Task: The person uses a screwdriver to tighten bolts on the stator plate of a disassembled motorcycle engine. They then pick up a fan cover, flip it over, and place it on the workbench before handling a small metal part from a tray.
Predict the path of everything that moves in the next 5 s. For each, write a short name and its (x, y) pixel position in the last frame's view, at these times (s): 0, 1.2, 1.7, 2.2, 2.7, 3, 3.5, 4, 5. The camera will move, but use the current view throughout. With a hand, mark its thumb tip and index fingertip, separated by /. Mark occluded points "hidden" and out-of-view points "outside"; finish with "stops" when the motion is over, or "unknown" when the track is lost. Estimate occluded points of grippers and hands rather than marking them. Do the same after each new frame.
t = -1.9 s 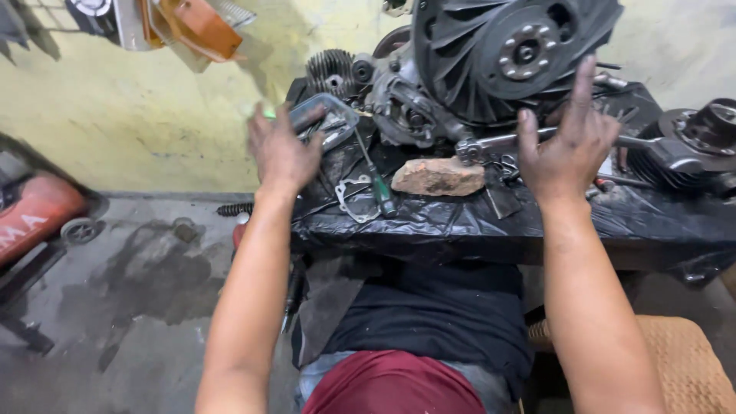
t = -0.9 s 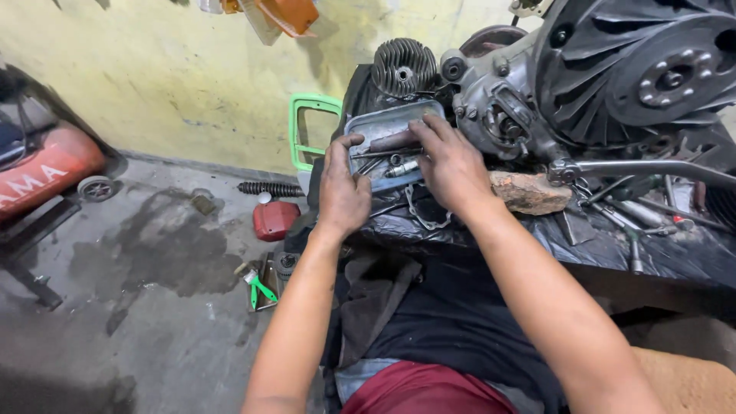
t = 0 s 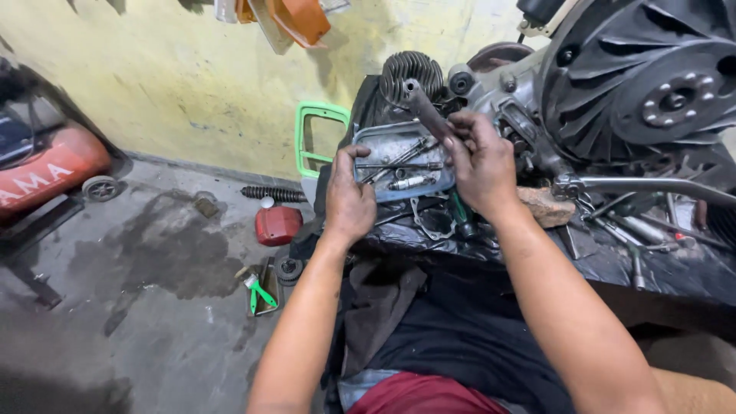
rusty brown metal tube: (429, 114) (425, 132) (425, 127) (424, 130) (425, 132) (423, 135) stops
left hand: (363, 185)/(367, 150) (362, 184)/(369, 145) (362, 184)/(370, 147) (364, 181)/(369, 145) (381, 183)/(369, 144) (380, 179)/(367, 143) (388, 183)/(364, 145) (378, 176)/(365, 144) (369, 167)/(356, 132)
right hand: (451, 141)/(449, 125) (447, 145)/(439, 133) stops

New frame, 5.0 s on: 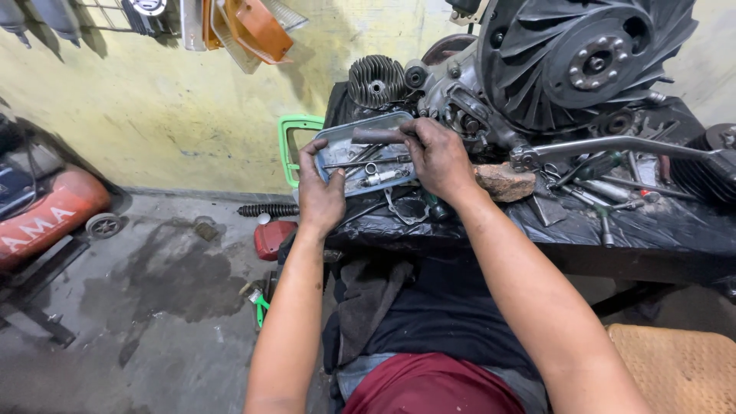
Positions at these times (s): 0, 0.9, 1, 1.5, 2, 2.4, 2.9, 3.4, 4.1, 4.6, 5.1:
translucent blue-grey plastic parts tray: (367, 153) (369, 157) (368, 157) (370, 158) (371, 159) (371, 159) (371, 158) (372, 159) (372, 161) (370, 157) (342, 131)
rusty brown metal tube: (383, 136) (379, 137) (379, 138) (381, 144) (382, 145) (383, 145) (384, 144) (383, 144) (380, 150) (375, 147) (344, 131)
left hand: (340, 168)/(324, 137) (337, 164)/(326, 140) (335, 161)/(326, 138) (334, 161)/(329, 142) (337, 165)/(328, 141) (343, 172)/(331, 143) (342, 168)/(335, 144) (339, 166)/(335, 143) (347, 171)/(337, 143) (343, 168)/(330, 134) (304, 145)/(283, 119)
right hand: (406, 138)/(401, 129) (405, 140)/(400, 127) (405, 140)/(399, 128) (402, 143)/(397, 130) (403, 141)/(397, 129) (405, 142)/(398, 129) (406, 140)/(399, 131) (403, 140)/(397, 133) (395, 160)/(393, 154) (390, 165)/(386, 153) (386, 154)/(393, 108)

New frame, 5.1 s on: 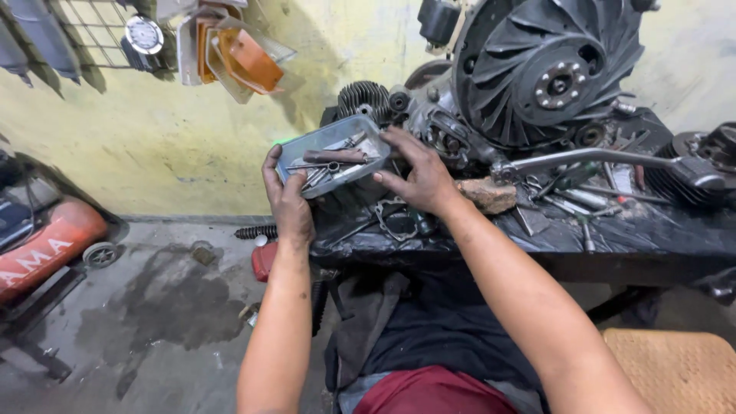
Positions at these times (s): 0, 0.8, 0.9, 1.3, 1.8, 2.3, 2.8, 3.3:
translucent blue-grey plastic parts tray: (332, 156) (346, 127) stops
rusty brown metal tube: (335, 156) (349, 129) (351, 130) stops
left hand: (297, 171)/(276, 147) (308, 132)/(279, 109) (315, 132)/(282, 109) (321, 136)/(286, 117) (333, 139)/(296, 121) (337, 147)/(307, 123) (339, 145)/(307, 124) (342, 140)/(307, 120)
right hand: (374, 177)/(379, 134) (391, 154)/(404, 107) (391, 153)/(405, 104) (390, 152)/(401, 107) (387, 154)/(393, 114) stops

